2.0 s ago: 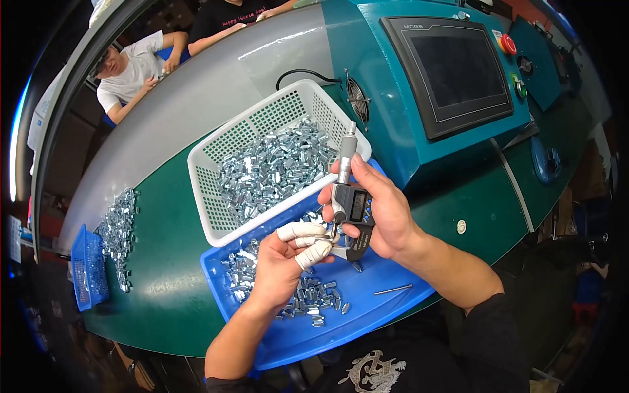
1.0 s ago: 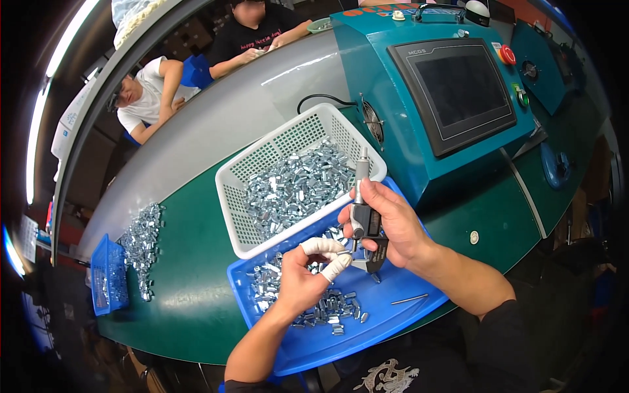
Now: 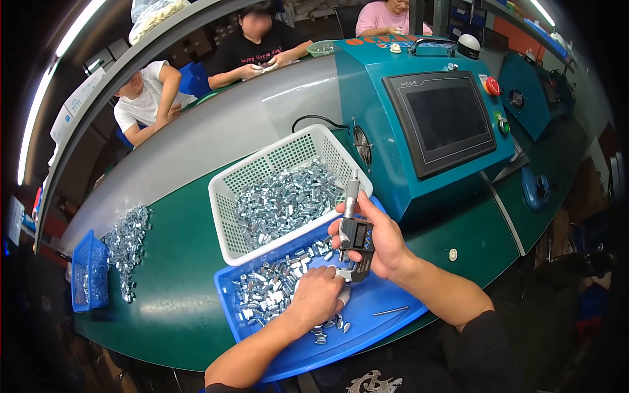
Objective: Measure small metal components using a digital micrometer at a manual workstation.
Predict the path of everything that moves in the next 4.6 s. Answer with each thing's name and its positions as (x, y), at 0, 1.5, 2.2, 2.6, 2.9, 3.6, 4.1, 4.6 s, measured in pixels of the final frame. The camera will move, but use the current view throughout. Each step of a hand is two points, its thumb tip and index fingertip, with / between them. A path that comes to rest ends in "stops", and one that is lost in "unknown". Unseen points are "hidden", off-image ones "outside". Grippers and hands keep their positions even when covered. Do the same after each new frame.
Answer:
left hand: (345, 293)/(337, 286) (328, 265)/(333, 256) (330, 266)/(333, 255) (325, 264)/(325, 253) (307, 249)/(299, 230) (338, 285)/(327, 274) (325, 259)/(330, 254) (330, 267)/(333, 256)

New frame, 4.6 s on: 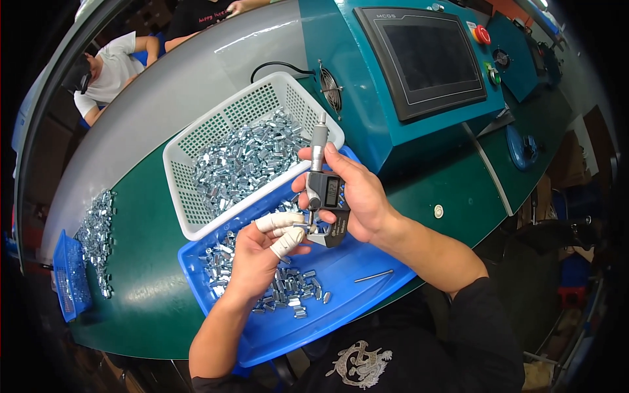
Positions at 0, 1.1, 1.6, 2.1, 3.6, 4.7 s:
small silver metal component: (307, 227) (294, 224) hidden hidden hidden hidden
left hand: (300, 232)/(303, 218) (293, 233)/(291, 222) (321, 238)/(312, 221) (307, 245)/(304, 237) (304, 221)/(309, 208) (307, 231)/(311, 215)
right hand: (333, 144)/(303, 156) (323, 149)/(297, 163) (334, 141)/(307, 155) (331, 143)/(305, 158) (337, 135)/(305, 148) (335, 142)/(318, 158)

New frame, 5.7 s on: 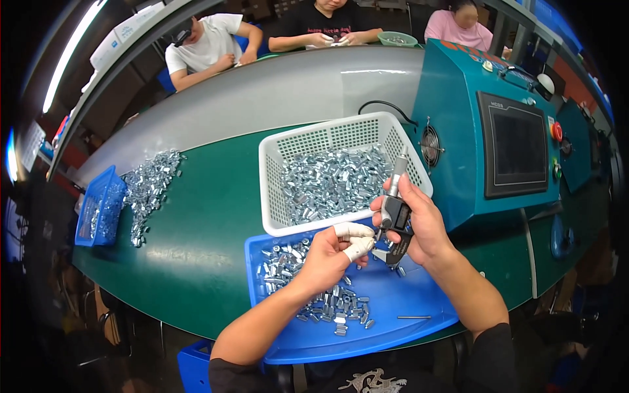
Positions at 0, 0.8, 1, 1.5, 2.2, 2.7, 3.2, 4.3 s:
digital micrometer: (394, 212) (407, 211) (410, 211) (412, 212) (400, 219) (400, 218) (406, 220) (409, 220)
left hand: (368, 244)/(372, 233) (384, 278)/(381, 268) (379, 277)/(378, 265) (366, 262)/(363, 253) (371, 250)/(371, 239) (367, 250)/(367, 240) (376, 253)/(376, 241) (378, 254)/(380, 242)

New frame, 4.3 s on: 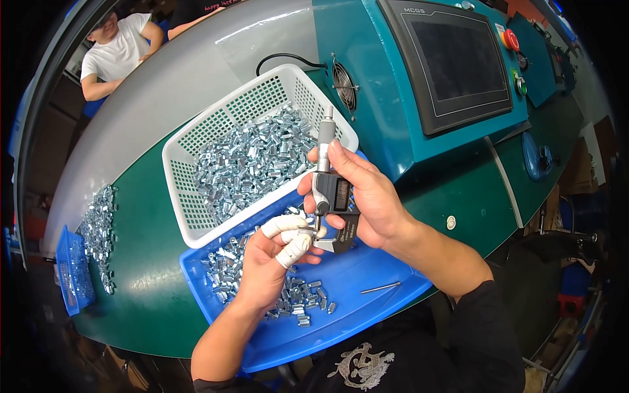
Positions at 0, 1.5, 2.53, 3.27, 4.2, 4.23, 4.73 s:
left hand: (307, 239)/(308, 223) (308, 242)/(309, 223) (303, 240)/(304, 229) (306, 243)/(306, 229) (303, 242)/(301, 228) (297, 239)/(294, 225) (284, 223)/(281, 214)

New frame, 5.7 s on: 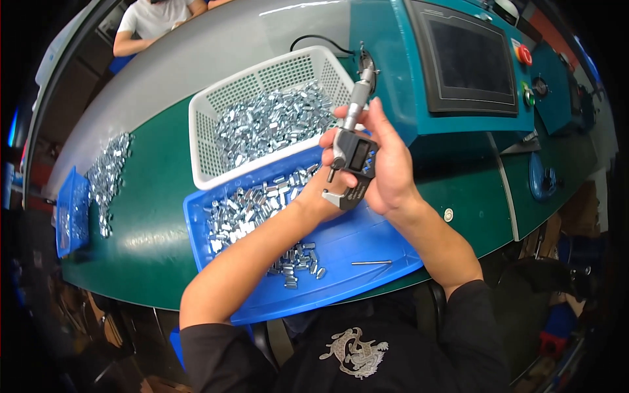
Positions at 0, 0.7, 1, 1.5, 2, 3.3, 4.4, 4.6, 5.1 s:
digital micrometer: (353, 151) (371, 137) (367, 138) (374, 135) (356, 144) (348, 153) (346, 157) (344, 156) (349, 153)
small silver metal component: hidden hidden hidden hidden (318, 181) (323, 194) (325, 198) (323, 198) (327, 190)
left hand: (363, 188)/(373, 175) (344, 210)/(348, 184) (366, 183)/(373, 168) (314, 199)/(316, 186) (314, 188)/(313, 173) (313, 194)/(319, 183) (316, 202)/(322, 187) (315, 202)/(321, 187) (318, 197)/(319, 182)
right hand: (385, 101)/(339, 111) (404, 91)/(359, 97) (399, 93)/(355, 98) (402, 90)/(357, 96) (388, 97)/(345, 108) (365, 107)/(339, 119) (359, 111)/(332, 127) (360, 110)/(333, 126) (364, 110)/(335, 121)

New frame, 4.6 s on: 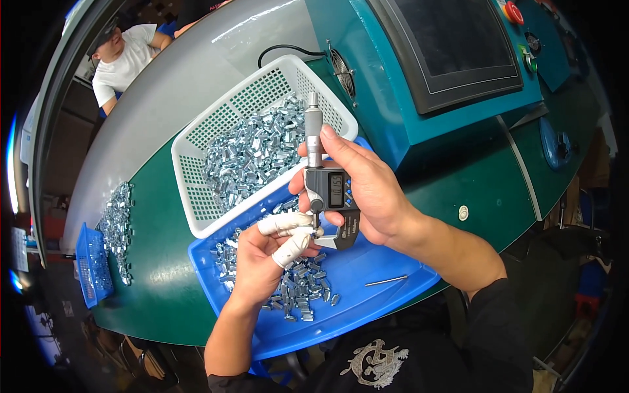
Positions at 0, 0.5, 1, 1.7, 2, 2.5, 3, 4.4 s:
digital micrometer: (323, 187) (328, 182) (334, 184) (335, 181) (336, 179) (333, 180) (332, 183) (339, 174)
small silver metal component: (313, 232) (317, 222) (324, 222) hidden hidden hidden hidden hidden
left hand: (305, 239)/(309, 220) (308, 232)/(307, 214) (317, 229)/(320, 218) (275, 202)/(261, 181) (342, 250)/(329, 243) (319, 239)/(307, 228) (313, 250)/(303, 239) (320, 230)/(315, 223)
right hand: (329, 129)/(305, 153) (334, 128)/(306, 146) (334, 131)/(315, 147) (341, 129)/(314, 142) (342, 126)/(315, 140) (340, 127)/(313, 143) (338, 126)/(310, 141) (347, 118)/(317, 131)

